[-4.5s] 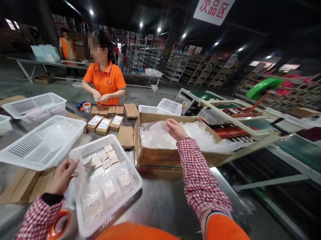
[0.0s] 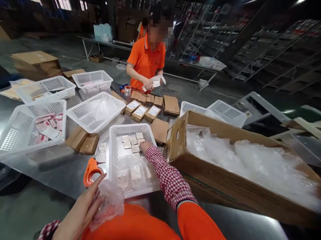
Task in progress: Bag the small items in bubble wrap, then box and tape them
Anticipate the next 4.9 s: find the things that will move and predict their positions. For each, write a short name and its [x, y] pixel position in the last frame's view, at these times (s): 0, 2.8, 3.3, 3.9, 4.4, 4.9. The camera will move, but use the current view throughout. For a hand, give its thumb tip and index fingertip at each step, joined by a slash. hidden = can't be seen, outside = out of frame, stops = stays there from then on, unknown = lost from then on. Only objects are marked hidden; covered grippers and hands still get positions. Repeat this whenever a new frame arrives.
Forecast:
clear bubble wrap bag: [108, 203] [132, 188] [138, 176] [130, 169] [132, 175] [126, 172]
small beige item card: [141, 142] [108, 180] [119, 179] [130, 180] [133, 181] [123, 174]
left hand: [103, 195]/[106, 175] [112, 177]/[116, 172] [117, 176]/[118, 174] [122, 181]/[128, 172] [123, 172]/[128, 170] [117, 169]/[121, 168]
right hand: [138, 146]/[139, 144] [156, 197]/[141, 187] [173, 167]/[168, 159] [153, 185]/[152, 174] [143, 180]/[141, 182] [136, 190]/[140, 172]

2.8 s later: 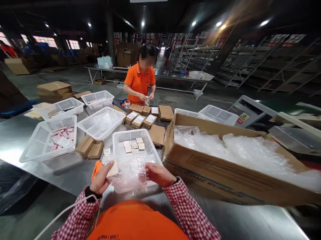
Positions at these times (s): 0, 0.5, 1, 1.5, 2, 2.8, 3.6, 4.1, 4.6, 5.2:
clear bubble wrap bag: [131, 171] [136, 161] [129, 154] [131, 162] [127, 160] [137, 157] [142, 172] [140, 170] [140, 170] hidden
small beige item card: [113, 169] [122, 169] [130, 167] [132, 168] [125, 163] [136, 173] [142, 172] [140, 170] [140, 170] hidden
clear bubble wrap bag: hidden hidden hidden hidden hidden hidden hidden [186, 129] [178, 139] [167, 152]
left hand: [116, 163]/[119, 161] [120, 163]/[120, 161] [124, 163]/[128, 159] [124, 159]/[128, 157] [119, 155]/[122, 154] [136, 167]/[134, 165] [142, 177]/[139, 167] [141, 171]/[139, 166] [133, 171]/[133, 168] [145, 160]/[147, 153]
right hand: [148, 170]/[138, 168] [158, 146]/[155, 144] [143, 156]/[143, 152] [139, 162]/[138, 165] [135, 173]/[138, 160] [140, 172]/[143, 162] [142, 180]/[143, 166] [176, 134]/[175, 130] unknown

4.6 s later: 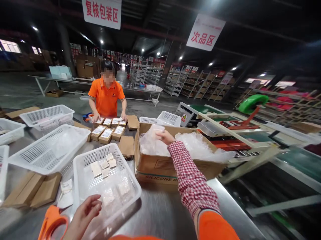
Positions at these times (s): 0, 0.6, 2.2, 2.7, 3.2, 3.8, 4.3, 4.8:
clear bubble wrap bag: [141, 150] [133, 168] [106, 192] [106, 221] [79, 228] [46, 219] [79, 191] [86, 227]
left hand: [101, 203]/[102, 197] [110, 186]/[114, 175] [107, 193]/[110, 190] [102, 208]/[94, 186] [64, 219]/[75, 212] [42, 205]/[57, 198] unknown

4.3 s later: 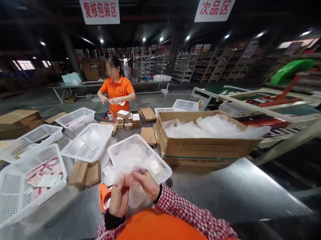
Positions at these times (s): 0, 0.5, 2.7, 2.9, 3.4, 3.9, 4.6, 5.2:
clear bubble wrap bag: [130, 168] [140, 194] [144, 175] [142, 175] [140, 179] hidden hidden hidden
clear bubble wrap bag: hidden hidden [174, 129] [173, 129] [170, 119] [132, 162] [132, 162] [123, 164]
right hand: [133, 173]/[130, 171] [151, 186]/[151, 194] [179, 126]/[178, 125] [172, 125]/[174, 124] [178, 108]/[177, 112] [138, 153]/[138, 154] [143, 153]/[142, 153] [138, 158]/[139, 159]

